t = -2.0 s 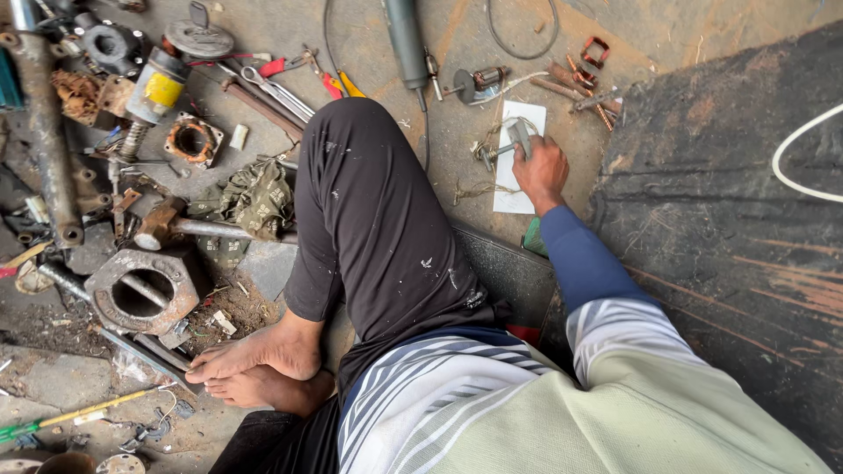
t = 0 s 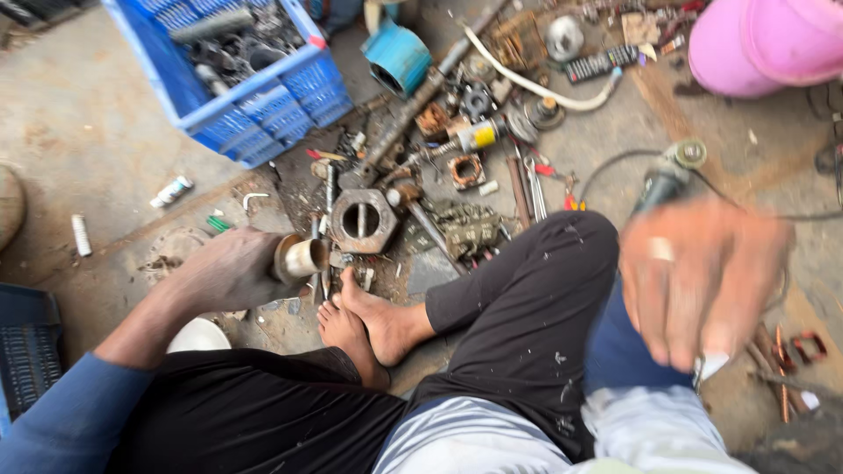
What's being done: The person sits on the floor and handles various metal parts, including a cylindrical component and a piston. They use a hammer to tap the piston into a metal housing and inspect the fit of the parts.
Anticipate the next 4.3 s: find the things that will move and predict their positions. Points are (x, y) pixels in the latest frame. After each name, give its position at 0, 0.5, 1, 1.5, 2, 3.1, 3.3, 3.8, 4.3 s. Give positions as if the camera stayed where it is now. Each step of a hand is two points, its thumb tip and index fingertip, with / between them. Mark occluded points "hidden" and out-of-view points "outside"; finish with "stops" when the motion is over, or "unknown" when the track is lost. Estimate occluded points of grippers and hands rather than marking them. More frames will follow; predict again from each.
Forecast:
threaded metal sink drain pipe: (303, 258) (316, 239) (373, 226) (321, 229) (294, 207) (280, 211) (276, 211) (334, 203) (344, 207)
rusty metal ring nut: (285, 259) (295, 245) (345, 235) (381, 199) (388, 184) hidden hidden hidden hidden
left hand: (307, 295)/(299, 262) (331, 279)/(310, 227) (372, 263)/(343, 207) (329, 268)/(302, 220) (312, 247)/(283, 208) (306, 248)/(274, 206) (295, 242)/(265, 207) (329, 243)/(293, 184) (337, 252)/(314, 176)
right hand: (730, 313)/(713, 340) (342, 225)/(330, 175) (349, 287)/(365, 187) (387, 229)/(373, 163) (404, 189)/(388, 183) outside (310, 74)/(300, 88) (347, 220)/(343, 178) (371, 219)/(362, 178)

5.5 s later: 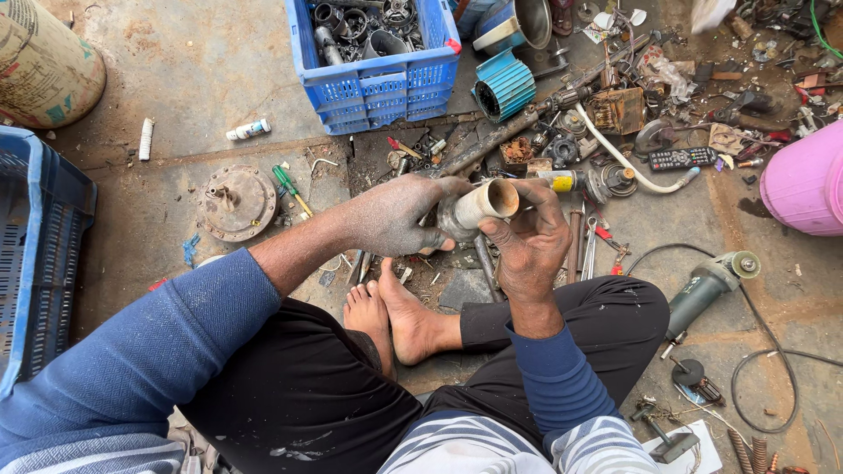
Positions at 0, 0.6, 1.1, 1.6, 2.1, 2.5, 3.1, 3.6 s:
threaded metal sink drain pipe: (479, 207) (471, 208) (476, 215) (500, 216) (501, 222) (496, 226) (544, 236) (748, 309)
left hand: (452, 253)/(475, 190) (457, 193)/(453, 242) (460, 231)/(443, 236) (456, 234)/(458, 238) (461, 244)/(467, 224) (462, 231)/(460, 230) (453, 215)/(457, 204) (402, 191)/(408, 176)
right hand: (482, 226)/(510, 186) (504, 190)/(471, 187) (500, 217)/(472, 202) (534, 221)/(504, 195) (498, 242)/(519, 193) (487, 247)/(518, 201) (550, 235)/(548, 216) (796, 321)/(768, 295)

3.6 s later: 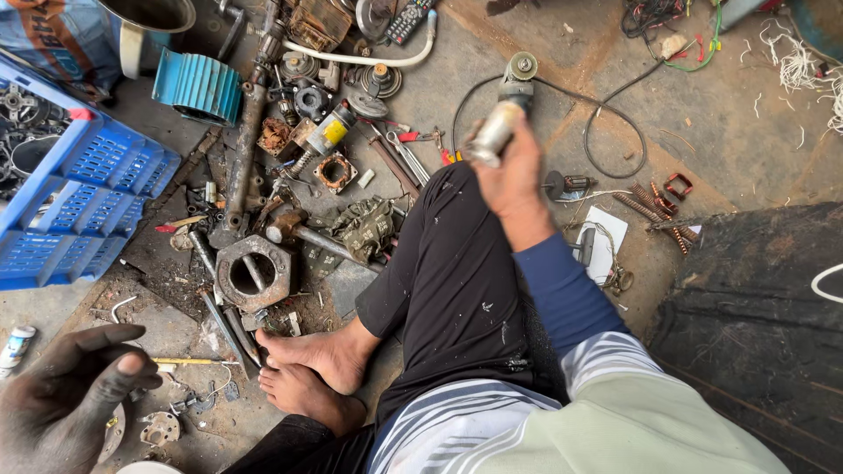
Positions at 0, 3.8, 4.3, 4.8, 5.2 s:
threaded metal sink drain pipe: (494, 133) (574, 132) (591, 127) (562, 148) (532, 155)
right hand: (523, 115)/(496, 110) (565, 141)/(576, 130) (578, 141)/(591, 132) (557, 154)/(569, 145) (558, 138)/(526, 129)

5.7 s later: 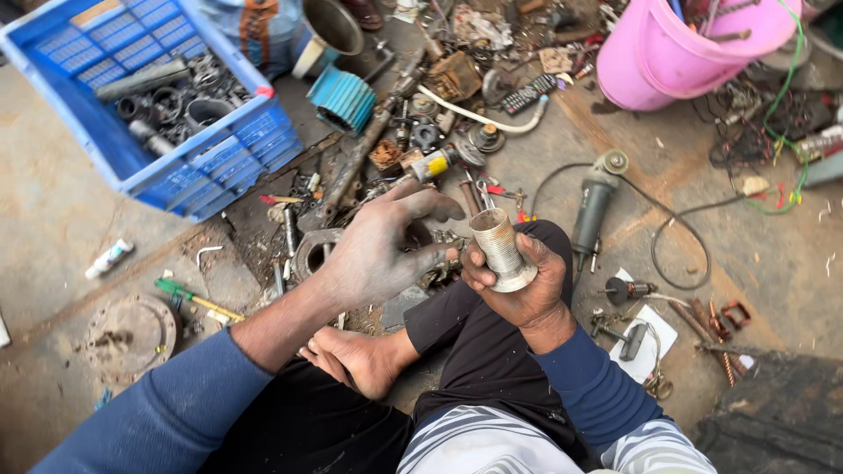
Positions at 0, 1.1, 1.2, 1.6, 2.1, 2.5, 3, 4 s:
threaded metal sink drain pipe: (501, 250) (431, 258) (421, 245) (424, 238) (418, 269) (418, 267) (401, 255) (387, 263)
left hand: (456, 258)/(459, 216) (413, 248)/(403, 235) (396, 241)/(386, 230) (354, 236)/(342, 233) (330, 234)/(315, 232) (344, 280)/(332, 264) (354, 307)/(349, 273) (360, 313)/(354, 278)
right hand: (531, 235)/(480, 234) (461, 259)/(419, 231) (452, 263)/(426, 227) (442, 259)/(442, 226) (436, 252)/(421, 235) (424, 247)/(406, 253) (408, 259)/(398, 250) (400, 266)/(394, 259)

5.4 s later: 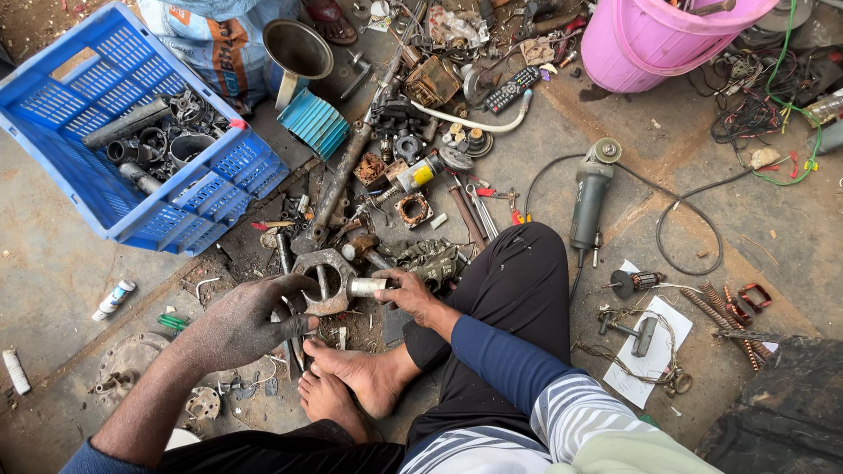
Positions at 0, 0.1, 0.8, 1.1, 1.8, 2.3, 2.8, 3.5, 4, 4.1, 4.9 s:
left hand: (323, 322)/(316, 287) (323, 321)/(316, 288) (320, 325)/(315, 289) (319, 327)/(313, 289) (315, 331)/(310, 293) (316, 330)/(313, 293) (316, 332)/(310, 293) (309, 332)/(303, 294) stops

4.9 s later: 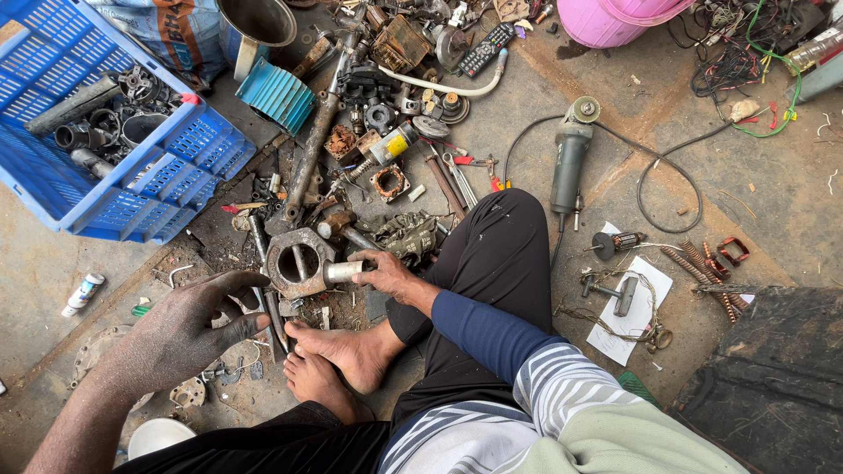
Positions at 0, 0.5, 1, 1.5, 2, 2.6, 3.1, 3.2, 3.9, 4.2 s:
left hand: (276, 321)/(268, 280) (276, 322)/(267, 281) (274, 320)/(263, 278) (272, 321)/(264, 283) (271, 321)/(259, 284) (268, 323)/(258, 285) (266, 325)/(256, 282) (265, 326)/(253, 283) (258, 325)/(243, 289) (260, 326)/(241, 291)

